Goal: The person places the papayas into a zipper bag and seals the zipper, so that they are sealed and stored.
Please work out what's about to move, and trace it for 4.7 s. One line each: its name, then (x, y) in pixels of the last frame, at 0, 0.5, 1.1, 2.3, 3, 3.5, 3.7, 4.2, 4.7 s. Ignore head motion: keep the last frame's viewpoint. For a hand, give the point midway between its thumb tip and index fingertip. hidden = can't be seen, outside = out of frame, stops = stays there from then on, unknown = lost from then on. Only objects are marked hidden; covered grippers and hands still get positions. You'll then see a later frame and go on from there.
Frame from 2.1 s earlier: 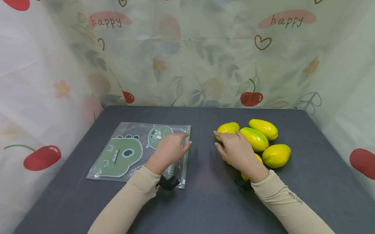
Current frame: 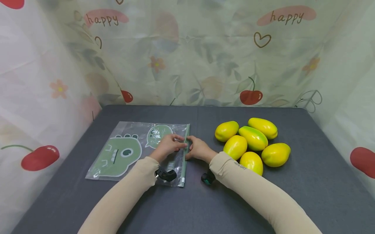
clear zipper bag with green dinosaur print: (140, 152) (140, 152) (140, 150) (138, 148) (136, 147) stops
left hand: (186, 141) (186, 143) (180, 135) (174, 129) (174, 129) (173, 127) stops
right hand: (186, 146) (186, 146) (184, 146) (184, 145) (195, 134) (221, 123) (234, 121) (248, 135) (250, 149)

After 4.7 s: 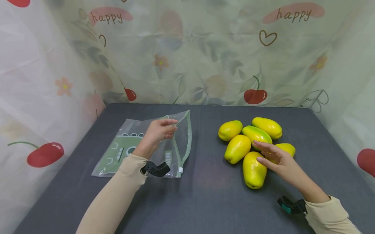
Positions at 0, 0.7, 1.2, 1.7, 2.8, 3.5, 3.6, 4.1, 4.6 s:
yellow papaya: (254, 170) (255, 172) (253, 180) (248, 179) (243, 177) (241, 162) (240, 159) (226, 149) (210, 146)
right hand: (254, 149) (247, 157) (250, 169) (250, 172) (246, 171) (246, 157) (245, 153) (234, 144) (217, 142)

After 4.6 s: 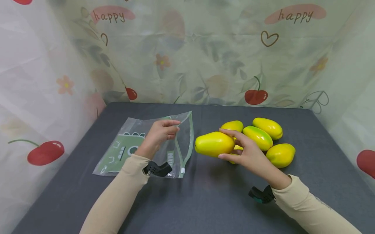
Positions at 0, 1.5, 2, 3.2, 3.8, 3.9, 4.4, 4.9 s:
yellow papaya: (214, 144) (196, 148) (190, 148) (178, 149) stops
right hand: (218, 142) (196, 144) (193, 145) (189, 146) (188, 149) (189, 150) (191, 148) (207, 126)

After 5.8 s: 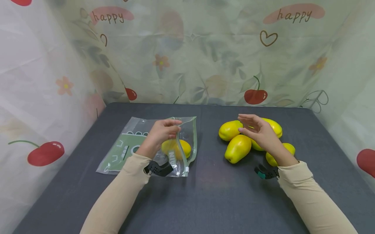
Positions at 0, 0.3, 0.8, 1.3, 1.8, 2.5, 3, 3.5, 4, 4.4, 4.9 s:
yellow papaya: (238, 149) (238, 149) (237, 149) (235, 153) (232, 154) (231, 153) (234, 139) (225, 136) (212, 146) (204, 153) (197, 152)
right hand: (236, 122) (235, 129) (234, 139) (235, 147) (234, 149) (232, 149) (237, 137) (228, 134) (215, 144) (206, 150) (199, 149)

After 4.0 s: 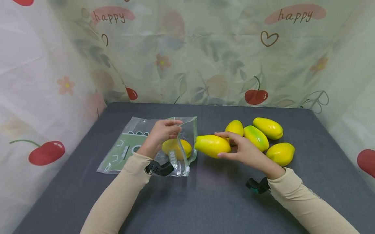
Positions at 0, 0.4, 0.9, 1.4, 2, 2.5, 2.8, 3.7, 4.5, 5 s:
yellow papaya: (213, 146) (204, 153) (198, 152) (191, 151) (187, 152) (181, 152) (179, 152) (173, 155) stops
right hand: (215, 144) (207, 150) (200, 149) (194, 148) (191, 147) (187, 147) (187, 148) (186, 153) (188, 149) (204, 137)

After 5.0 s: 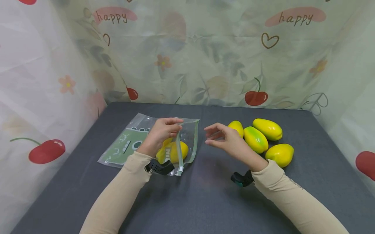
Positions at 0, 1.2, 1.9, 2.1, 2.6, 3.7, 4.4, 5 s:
yellow papaya: (279, 155) (279, 155) (279, 155) (279, 156) (280, 157) (275, 162) (267, 154) (253, 147)
right hand: (205, 137) (268, 133) (276, 141) (276, 145) (278, 150) (273, 157) (267, 151) (254, 146)

